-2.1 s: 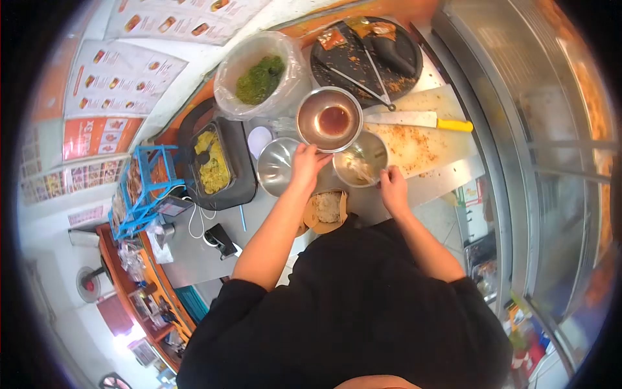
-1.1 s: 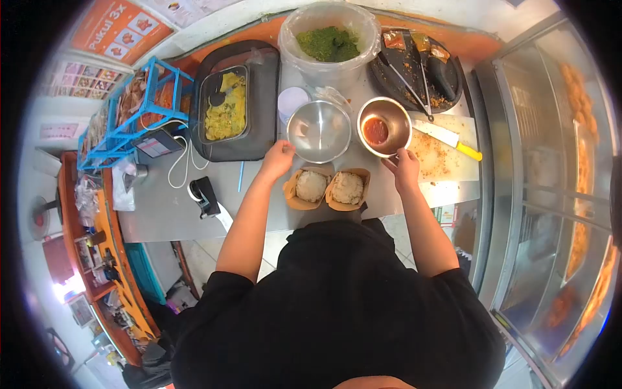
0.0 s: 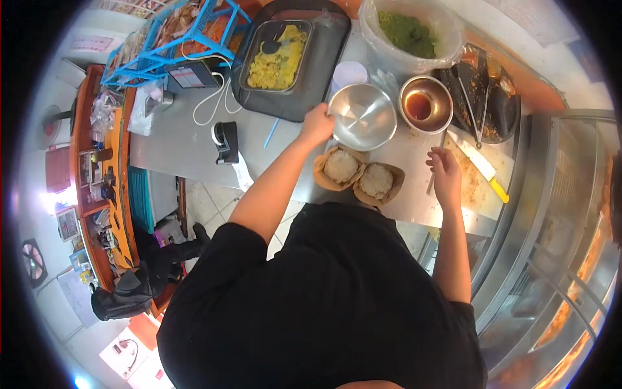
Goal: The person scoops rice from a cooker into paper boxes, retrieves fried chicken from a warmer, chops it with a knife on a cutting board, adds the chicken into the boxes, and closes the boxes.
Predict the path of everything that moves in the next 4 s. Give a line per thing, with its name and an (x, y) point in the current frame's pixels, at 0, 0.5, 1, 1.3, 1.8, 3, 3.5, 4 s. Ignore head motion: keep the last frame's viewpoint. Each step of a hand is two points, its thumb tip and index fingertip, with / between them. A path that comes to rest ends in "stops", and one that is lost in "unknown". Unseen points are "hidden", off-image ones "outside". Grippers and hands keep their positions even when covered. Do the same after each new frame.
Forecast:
large steel mixing bowl: (362, 117) (295, 60) (352, 78) (351, 83) (356, 92) stops
white digital kitchen scale: (350, 76) (354, 79) (355, 117) (363, 125) (358, 117) stops
clear plastic bag: (386, 81) (386, 81) (386, 81) (386, 81) (386, 81) (386, 81) (386, 81) (395, 128)
left hand: (331, 114)/(328, 115) (271, 89)/(273, 87) (331, 94)/(333, 94) (338, 103)/(339, 107) (327, 127)/(333, 122) (284, 150)/(287, 146) (309, 114)/(304, 110) (233, 176)/(241, 172)
right hand: (433, 156)/(431, 151) (346, 91)/(353, 70) (370, 129)/(379, 116) (376, 135)/(386, 129) (364, 119)/(376, 110) (360, 125)/(363, 104) (387, 140)/(395, 122) (394, 132)/(398, 123)

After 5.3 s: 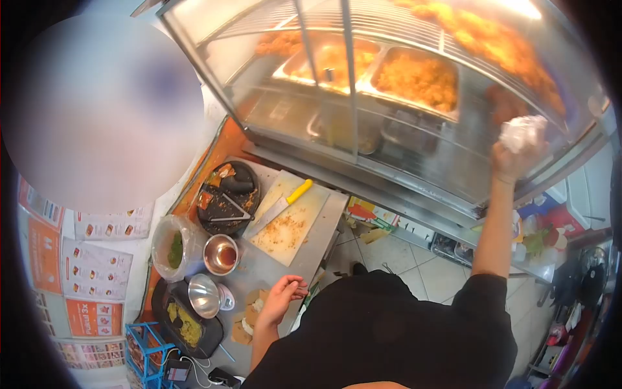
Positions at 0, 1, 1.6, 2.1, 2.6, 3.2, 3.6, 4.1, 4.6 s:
clear plastic bag: (522, 132) (428, 88) (423, 95) (420, 90) (448, 71) (206, 289) (209, 281) (328, 216) (332, 239)
sliding glass warmer door: (428, 102) (311, 77) stops
left hand: (293, 282)/(298, 279) (305, 259)/(310, 253) (287, 266)/(294, 262) (301, 280)/(307, 276) (277, 318)/(283, 314) (231, 381)/(234, 376) (251, 380)/(255, 376) (219, 341)/(224, 337) (209, 310)/(211, 309)
right hand: (512, 130)/(524, 123) (427, 95)/(426, 76) (429, 105)/(417, 89) (420, 97)/(417, 89) (435, 62)/(426, 62) (200, 289)/(202, 285) (202, 279)/(204, 276) (323, 210)/(323, 204) (327, 234)/(328, 231)

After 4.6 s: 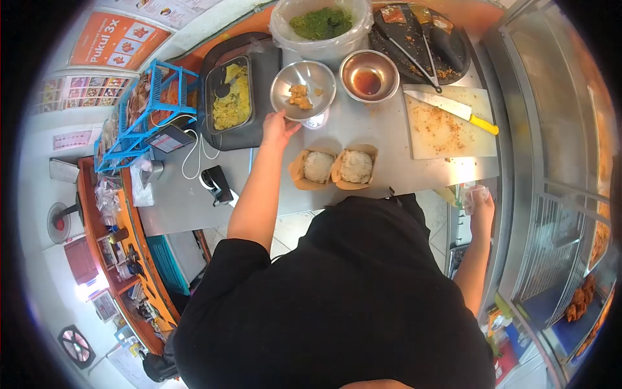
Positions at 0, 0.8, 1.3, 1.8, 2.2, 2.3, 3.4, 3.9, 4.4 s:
large steel mixing bowl: (303, 90) (449, 116) (475, 112) (432, 76) (343, 98) (338, 104) (286, 80) (280, 95) (298, 81)
yellow-handled knife: (457, 109) (463, 114) (497, 138) (474, 135) (455, 119) (457, 115) (455, 111) (451, 117) (455, 118)
clear plastic bag: (474, 198) (479, 124) (506, 174) (491, 160) (480, 137) (482, 133) (475, 127) (474, 135) (478, 137)
portion of fried chicken pieces: (299, 95) (429, 113) (454, 133) (446, 119) stops
left hand: (282, 110)/(283, 110) (415, 136)/(410, 138) (441, 126)/(441, 130) (379, 98)/(376, 104) (308, 148)/(304, 157) (305, 155)/(302, 164) (271, 128)/(266, 135) (264, 145)/(260, 150) (280, 133)/(275, 137)
right hand: (475, 189)/(474, 185) (481, 134)/(476, 119) (503, 172)/(507, 165) (491, 158)/(492, 159) (478, 135)/(482, 136) (479, 132)/(482, 132) (472, 123)/(475, 130) (472, 130)/(472, 137) (474, 133)/(472, 141)

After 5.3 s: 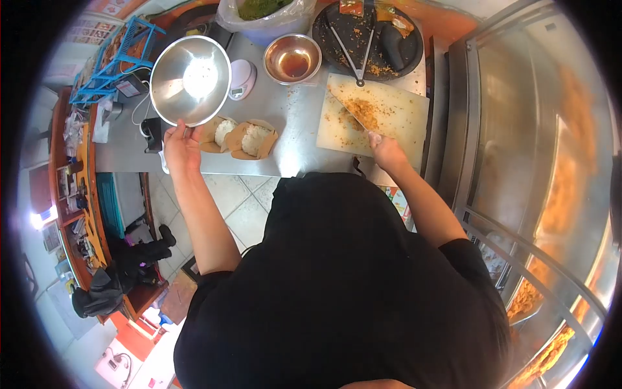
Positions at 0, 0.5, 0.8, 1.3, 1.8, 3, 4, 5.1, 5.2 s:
large steel mixing bowl: (191, 81) (189, 82) (188, 74) (192, 82) (198, 72) (209, 77) (158, 109) (151, 126) (153, 124)
yellow-handled knife: (356, 119) (358, 120) (357, 120) (363, 115) (360, 114) (413, 119) stops
clear plastic bag: (374, 139) (379, 141) (381, 141) (388, 135) (388, 130) (420, 150) (339, 107) (349, 105) (350, 103)
portion of fried chicken pieces: (361, 114) (361, 114) (361, 114) (361, 114) (361, 114) (361, 114) (335, 105) (250, 139) (250, 139)
left hand: (179, 121)/(177, 126) (178, 123)/(175, 128) (177, 117)/(173, 123) (177, 123)/(174, 128) (178, 114)/(175, 119) (183, 118)/(180, 124) (141, 143)/(140, 148) (136, 165)/(134, 167) (138, 163)/(135, 165)
right hand: (371, 133)/(379, 146) (374, 137)/(383, 153) (377, 137)/(384, 150) (381, 131)/(389, 143) (381, 124)/(392, 138) (411, 147)/(416, 141) (325, 106)/(330, 98) (351, 107)/(350, 94) (350, 108)/(347, 96)

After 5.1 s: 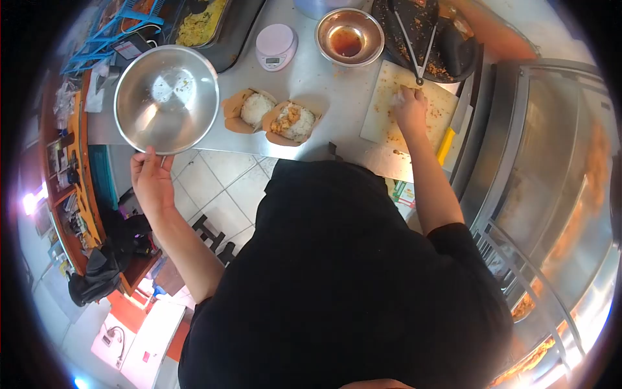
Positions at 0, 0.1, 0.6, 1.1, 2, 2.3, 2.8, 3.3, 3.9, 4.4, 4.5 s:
large steel mixing bowl: (166, 100) (169, 99) (152, 83) (198, 39) (301, 13) (199, 16) (150, 43) (212, 33) (278, 28) (272, 29) (272, 29)
clear plastic bag: (401, 100) (401, 98) (286, 125) (439, 241) (528, 300) (518, 322) (311, 128) (369, 161) (389, 229) (436, 180) (438, 165)
left hand: (147, 152)/(143, 155) (149, 150)/(145, 153) (137, 114)/(135, 118) (162, 65)/(166, 56) (236, 33)/(234, 36) (166, 54)/(169, 43) (134, 72)/(130, 76) (191, 56)/(187, 56) (248, 39)/(255, 39) (242, 44)/(238, 50) (235, 47)/(230, 53)
right hand: (403, 103)/(405, 89) (400, 103)/(399, 90) (304, 122)/(293, 105) (450, 252)/(453, 250) (527, 298)/(530, 300) (522, 323)/(525, 315) (308, 127)/(318, 120) (370, 152)/(378, 145) (386, 221)/(390, 218) (434, 177)/(436, 172) (432, 166)/(434, 159)

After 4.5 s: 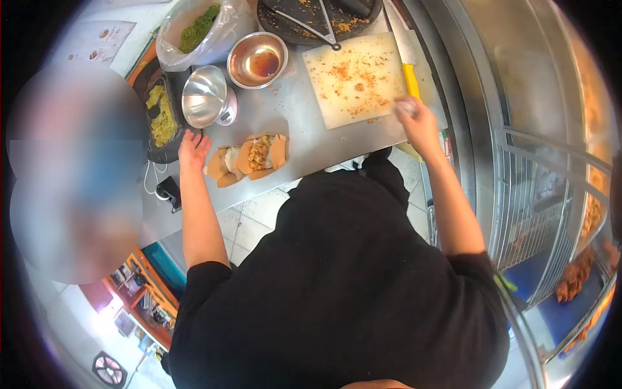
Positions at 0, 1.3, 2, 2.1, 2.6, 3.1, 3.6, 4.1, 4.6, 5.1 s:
clear plastic bag: (405, 107) (299, 122) (599, 247) (600, 247) (606, 243) (611, 239) (265, 82) (195, 86) (193, 75) (183, 69)
handful of fried chicken pieces: hidden hidden hidden hidden hidden hidden (194, 114) (167, 130) stops
left hand: (189, 128)/(193, 132) (166, 114)/(168, 109) (217, 44)/(226, 37) (221, 49)/(230, 42) (194, 132)/(197, 125) (134, 189)/(137, 183) (147, 192)/(149, 188) (158, 198)/(162, 194) (158, 185)/(161, 180) (157, 196)/(161, 191)
right hand: (398, 112)/(398, 104) (302, 140)/(290, 127) (605, 246)/(607, 247) unknown

